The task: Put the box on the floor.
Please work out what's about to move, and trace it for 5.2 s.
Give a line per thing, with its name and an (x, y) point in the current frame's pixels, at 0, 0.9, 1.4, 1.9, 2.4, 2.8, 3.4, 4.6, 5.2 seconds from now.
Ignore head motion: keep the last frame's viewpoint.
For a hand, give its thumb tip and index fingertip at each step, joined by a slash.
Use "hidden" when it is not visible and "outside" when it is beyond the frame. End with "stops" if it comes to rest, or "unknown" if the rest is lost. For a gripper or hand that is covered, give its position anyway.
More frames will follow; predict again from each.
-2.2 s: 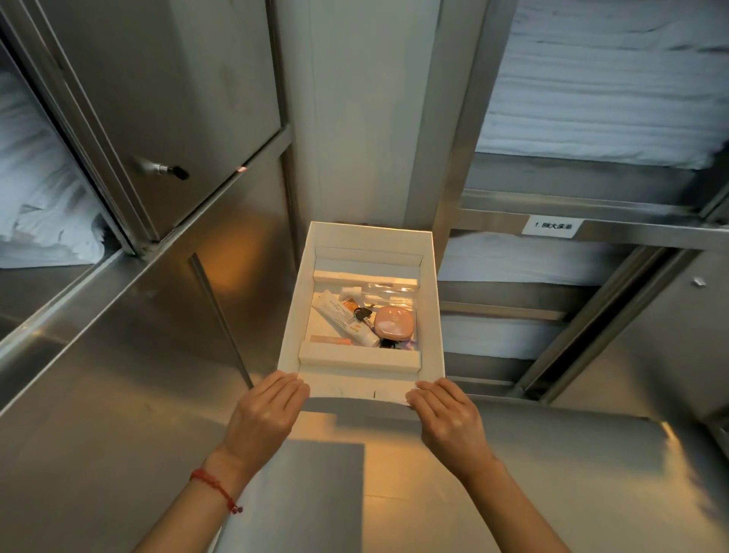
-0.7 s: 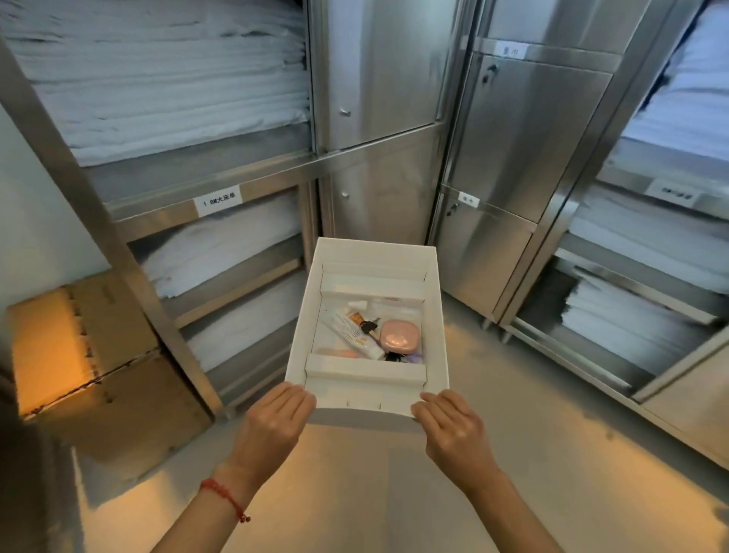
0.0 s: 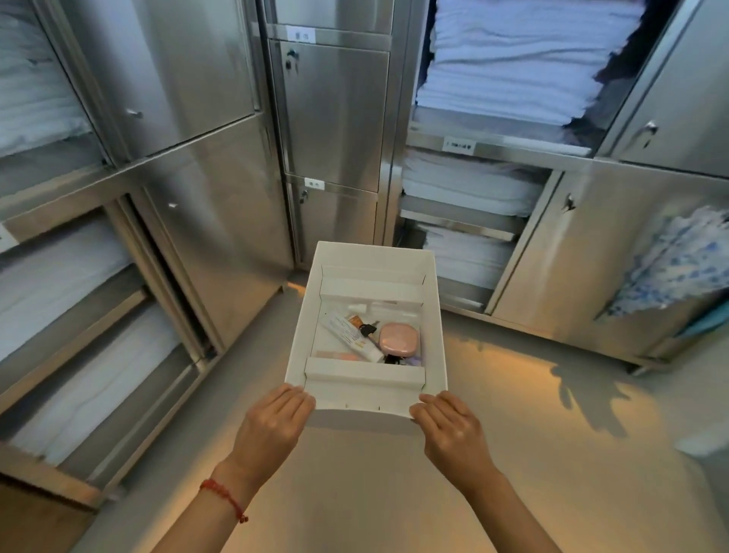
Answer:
white box with cosmetics: (370, 330) (617, 351) (713, 360) outside outside outside outside outside outside
left hand: (304, 397)/(310, 400) (558, 386)/(539, 396) (645, 374)/(619, 388) (686, 344)/(660, 359) outside/(711, 363) outside outside outside outside
right hand: (431, 411)/(417, 415) (681, 455)/(658, 452) outside outside outside outside outside outside outside

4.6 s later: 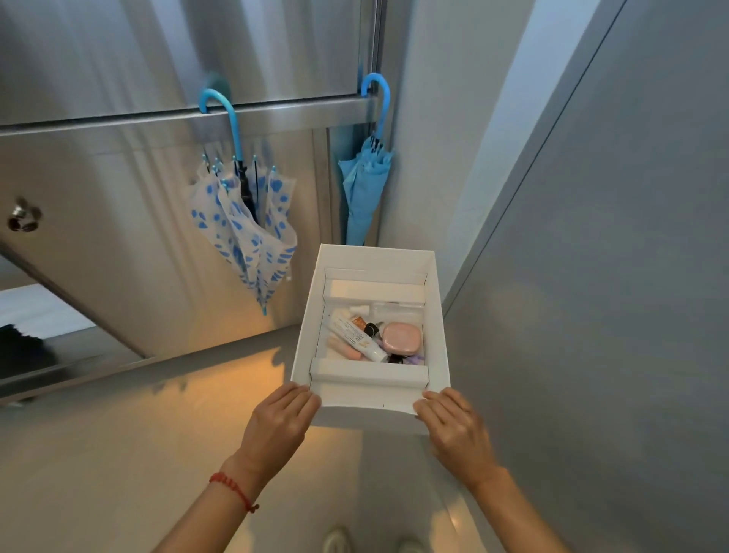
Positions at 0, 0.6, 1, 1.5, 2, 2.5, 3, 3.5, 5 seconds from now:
white box with cosmetics: (374, 331) (381, 319) (378, 323) (369, 332) (366, 344) (363, 355) (361, 364) (358, 365) (356, 350)
left hand: (303, 389)/(311, 401) (331, 372)/(337, 388) (338, 370)/(342, 385) (337, 373)/(341, 387) (340, 381)/(344, 394) (338, 398)/(346, 397) (342, 407)/(345, 400) (341, 395)/(345, 397) (342, 395)/(346, 372)
right hand: (432, 399)/(421, 408) (440, 366)/(428, 377) (431, 362)/(421, 374) (414, 364)/(407, 375) (406, 371)/(401, 381) (397, 379)/(394, 386) (389, 387)/(388, 391) (385, 386)/(382, 385) (384, 369)/(380, 360)

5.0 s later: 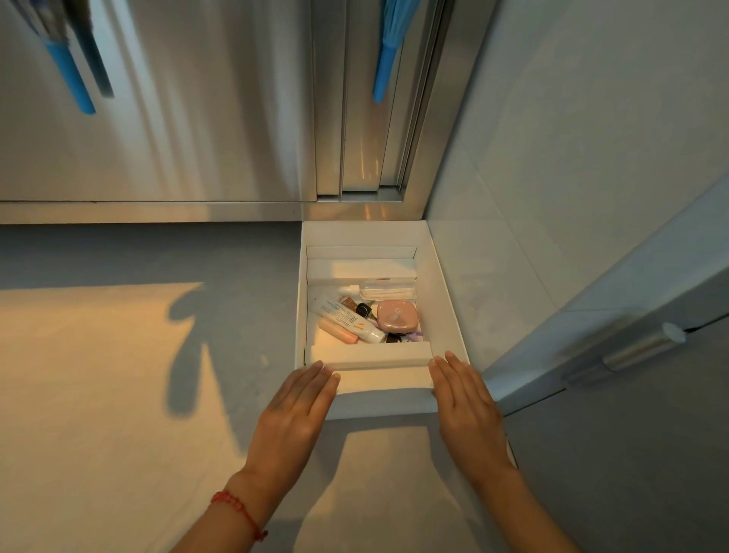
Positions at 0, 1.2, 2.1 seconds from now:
left hand: (307, 434)/(332, 371) (351, 399)/(339, 359) (364, 397)/(345, 367)
right hand: (443, 389)/(440, 357) (412, 390)/(431, 343) (412, 374)/(412, 356)

